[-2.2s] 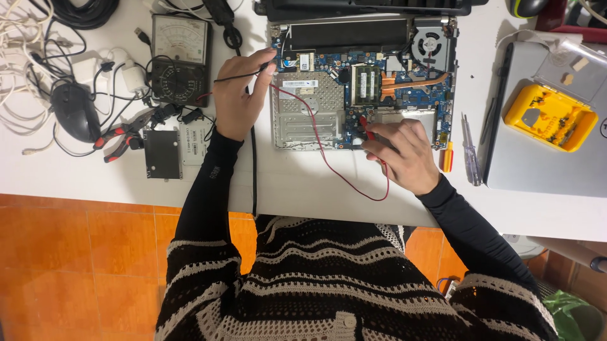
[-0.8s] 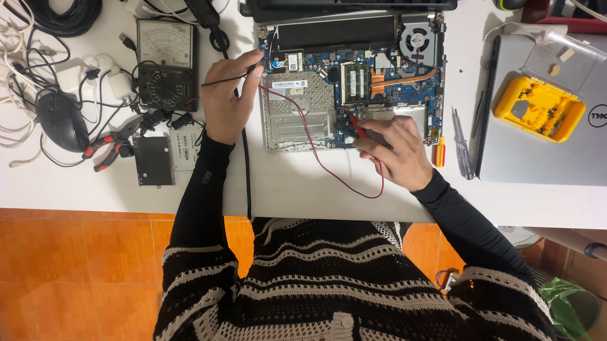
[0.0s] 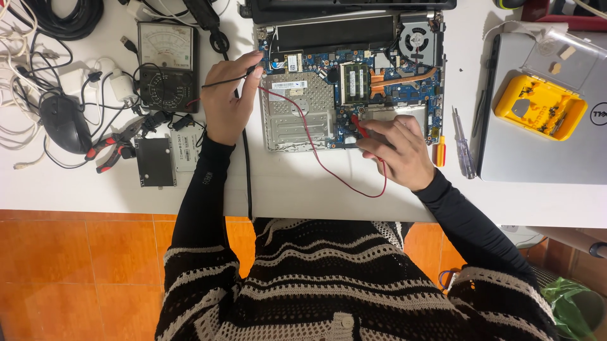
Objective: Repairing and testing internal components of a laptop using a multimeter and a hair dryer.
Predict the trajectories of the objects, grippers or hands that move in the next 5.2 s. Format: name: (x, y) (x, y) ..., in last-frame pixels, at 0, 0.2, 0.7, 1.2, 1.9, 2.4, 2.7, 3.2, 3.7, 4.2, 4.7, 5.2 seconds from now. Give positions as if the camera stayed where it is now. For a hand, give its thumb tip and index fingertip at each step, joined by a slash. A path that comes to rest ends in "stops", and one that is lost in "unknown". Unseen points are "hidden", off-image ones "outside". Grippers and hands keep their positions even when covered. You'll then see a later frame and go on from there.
right hand: (361, 156)/(361, 145) (361, 155)/(360, 144) (363, 153)/(362, 143) (364, 153)/(364, 142) (367, 151)/(365, 140) (369, 147)/(367, 137) stops

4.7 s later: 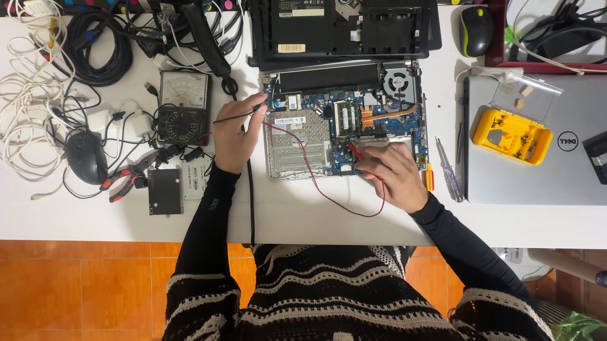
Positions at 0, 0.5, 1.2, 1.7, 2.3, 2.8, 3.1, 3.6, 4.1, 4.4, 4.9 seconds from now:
red multimeter probe: (358, 155) (359, 155) (359, 155) (387, 163) (457, 115) (438, 120) (430, 123) (414, 126) stops
right hand: (364, 174)/(361, 166) (364, 174)/(361, 166) (365, 176)/(361, 166) (390, 188)/(388, 181) (475, 114)/(459, 123) (444, 122)/(437, 125) (435, 127)/(429, 128) (403, 140)/(401, 123) (403, 139)/(409, 132) (406, 138)/(407, 128) (406, 136)/(405, 126)

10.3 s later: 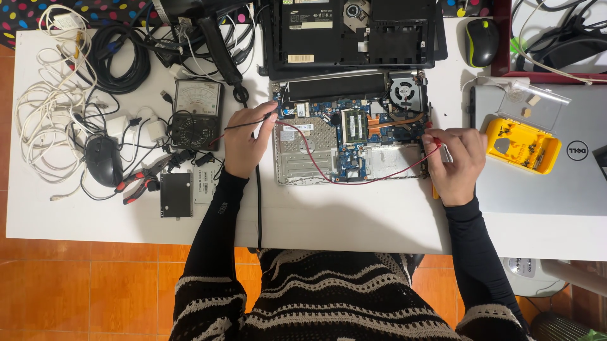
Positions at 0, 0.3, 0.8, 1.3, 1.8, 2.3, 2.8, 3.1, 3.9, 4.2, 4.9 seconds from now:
red multimeter probe: (432, 134) (434, 134) (431, 136) (461, 126) (444, 139) stops
right hand: (427, 138)/(430, 134) (433, 138)/(434, 140) (435, 143)/(434, 147) (479, 141)/(464, 142) (461, 134)/(446, 149) (457, 134)/(442, 145) (458, 134)/(443, 144) stops

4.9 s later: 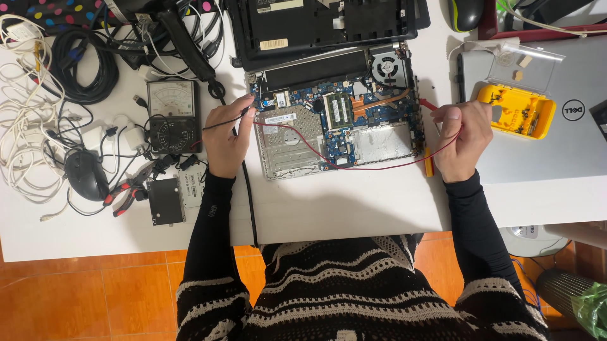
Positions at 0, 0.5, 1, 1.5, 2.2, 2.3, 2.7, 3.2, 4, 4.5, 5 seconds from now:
right hand: (454, 105)/(437, 118) (461, 107)/(442, 120) (450, 105)/(437, 119) (443, 106)/(430, 117) (438, 106)/(429, 119) (440, 104)/(432, 118) (434, 103)/(440, 102) (458, 97)/(452, 106) (449, 103)/(445, 115) (433, 109)/(435, 121) (432, 110)/(435, 121)

